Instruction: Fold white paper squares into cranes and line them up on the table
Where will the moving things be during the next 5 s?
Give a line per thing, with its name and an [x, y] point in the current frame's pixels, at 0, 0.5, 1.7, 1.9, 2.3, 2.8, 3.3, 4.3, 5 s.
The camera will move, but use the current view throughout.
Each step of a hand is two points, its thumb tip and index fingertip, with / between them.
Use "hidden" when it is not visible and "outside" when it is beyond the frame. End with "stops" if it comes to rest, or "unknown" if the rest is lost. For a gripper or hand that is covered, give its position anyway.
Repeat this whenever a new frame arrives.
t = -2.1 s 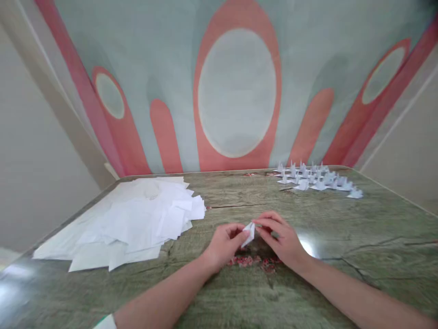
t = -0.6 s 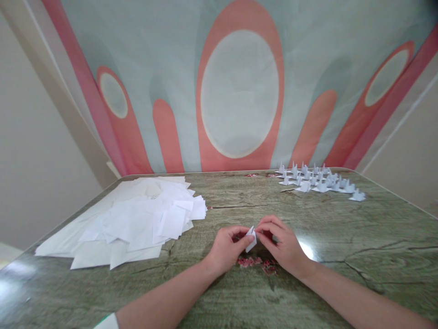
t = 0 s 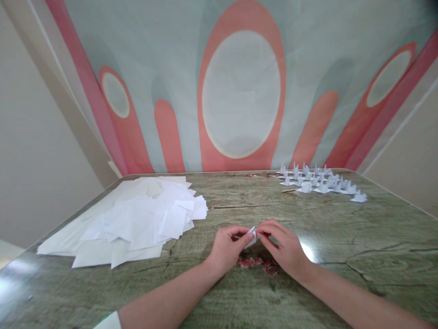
left hand: [255, 236]/[256, 235] [255, 235]/[255, 235] [252, 233]/[252, 237] [251, 231]/[252, 234] [253, 232]/[256, 231] [253, 236]/[254, 234] [252, 233]/[252, 231] [249, 245]/[261, 239] [248, 260]/[261, 249]

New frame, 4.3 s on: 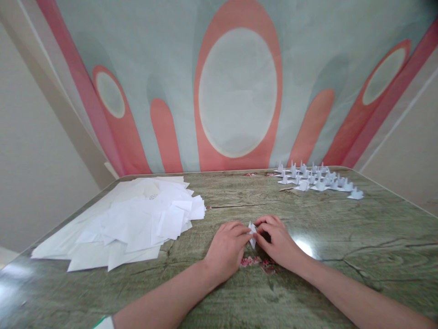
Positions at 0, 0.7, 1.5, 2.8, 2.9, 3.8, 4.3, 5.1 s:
left hand: [247, 244]/[259, 238] [247, 259]/[259, 248] [250, 245]/[254, 236] [250, 238]/[252, 229] [250, 238]/[253, 231] [252, 247]/[255, 237] [252, 246]/[254, 238] [253, 252]/[256, 237]
right hand: [256, 234]/[257, 238] [256, 234]/[260, 233] [258, 242]/[252, 243] [257, 233]/[256, 236] [257, 233]/[256, 236] [256, 233]/[257, 233] [259, 238]/[253, 239] [263, 241]/[254, 239]

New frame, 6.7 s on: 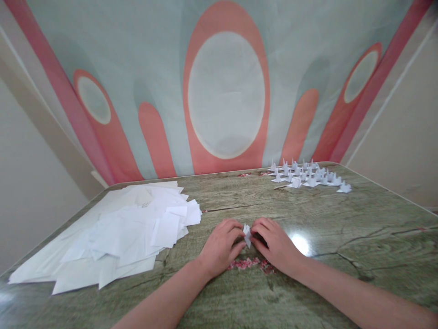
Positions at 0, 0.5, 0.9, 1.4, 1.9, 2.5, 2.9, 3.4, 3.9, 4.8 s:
left hand: [245, 245]/[248, 239] [246, 245]/[243, 226] [245, 245]/[243, 222] [244, 238]/[243, 225] [245, 238]/[245, 233] [245, 235]/[243, 229] [244, 242]/[250, 235] [244, 247]/[248, 247] [246, 246]/[251, 247] [248, 240]/[247, 240]
right hand: [254, 237]/[252, 237] [255, 241]/[249, 243] [256, 244]/[250, 247] [252, 239]/[251, 236] [252, 241]/[253, 245] [253, 237]/[252, 241] [256, 237]/[256, 242] [254, 245]/[255, 251] [259, 251]/[251, 247] [253, 237]/[255, 243]

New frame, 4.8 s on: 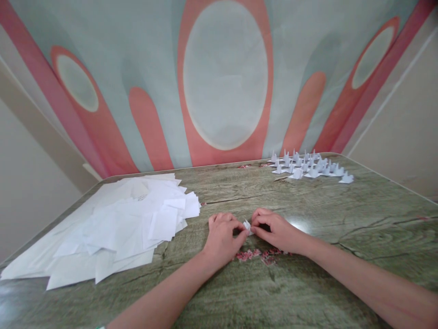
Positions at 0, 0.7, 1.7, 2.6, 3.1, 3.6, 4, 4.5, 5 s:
left hand: [249, 232]/[247, 233] [247, 230]/[245, 233] [247, 230]/[243, 230] [250, 240]/[250, 226] [256, 251]/[249, 226] [251, 246]/[248, 229] [252, 250]/[250, 235] [237, 227]/[237, 226] [242, 232]/[240, 226]
right hand: [253, 229]/[256, 235] [253, 228]/[255, 230] [252, 227]/[251, 223] [252, 227]/[252, 224] [259, 241]/[250, 234] [258, 239]/[252, 234] [256, 239]/[253, 239] [261, 227]/[248, 220] [253, 224]/[247, 227]

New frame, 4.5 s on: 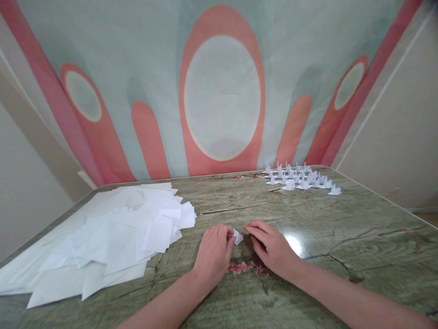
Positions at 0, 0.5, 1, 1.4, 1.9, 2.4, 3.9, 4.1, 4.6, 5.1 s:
white paper crane: [237, 237] [239, 238] [242, 241] stops
left hand: [232, 238]/[233, 237] [237, 243]/[235, 237] [240, 244]/[242, 243] [238, 242]/[239, 244] [239, 243]/[237, 245] [238, 243]/[238, 245] [242, 242]/[243, 247] stops
right hand: [256, 239]/[243, 231] [248, 236]/[242, 239] [246, 244]/[243, 244] [245, 242]/[246, 244] [246, 243]/[248, 245] [246, 241]/[243, 240] stops

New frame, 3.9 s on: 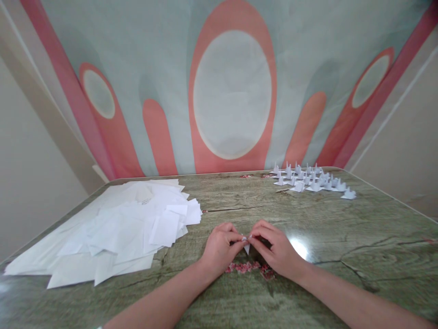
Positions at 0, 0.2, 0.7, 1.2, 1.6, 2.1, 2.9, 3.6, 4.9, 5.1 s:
white paper crane: [246, 244] [247, 243] [247, 244] [246, 242] [247, 243] [247, 244] [247, 244] [246, 239] [250, 237] [250, 235]

